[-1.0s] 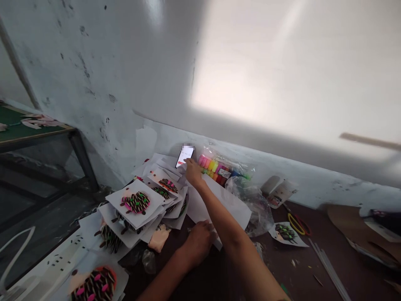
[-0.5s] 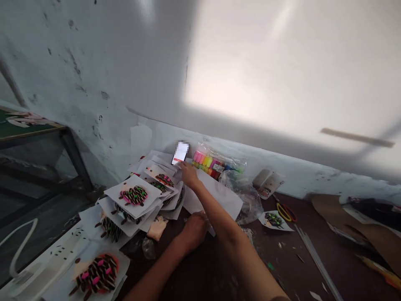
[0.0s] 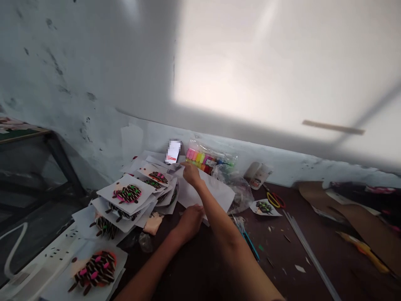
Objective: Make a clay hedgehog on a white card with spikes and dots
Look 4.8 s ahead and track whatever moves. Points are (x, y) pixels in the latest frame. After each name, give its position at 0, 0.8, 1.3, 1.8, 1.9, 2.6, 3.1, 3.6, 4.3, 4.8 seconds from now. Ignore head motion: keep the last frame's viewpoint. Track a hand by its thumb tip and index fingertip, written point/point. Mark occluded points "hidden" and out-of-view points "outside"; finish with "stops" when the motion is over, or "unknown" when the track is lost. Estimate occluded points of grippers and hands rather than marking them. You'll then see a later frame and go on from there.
white paper sheet: (208, 193) (203, 195) (199, 193) (202, 189) (211, 179) (211, 164) (210, 165) (221, 162) (200, 184) (197, 204)
white paper sheet: hidden hidden hidden hidden hidden hidden hidden (202, 181) (214, 160) (215, 170)
right hand: (186, 169)/(179, 164) (226, 203)/(227, 197) (224, 197)/(219, 195) (218, 197)/(217, 194) (228, 193)/(226, 189) (231, 174)/(228, 172) (232, 171)/(231, 175) (239, 178)/(236, 179) (226, 193)/(222, 194) (228, 187)/(224, 187)

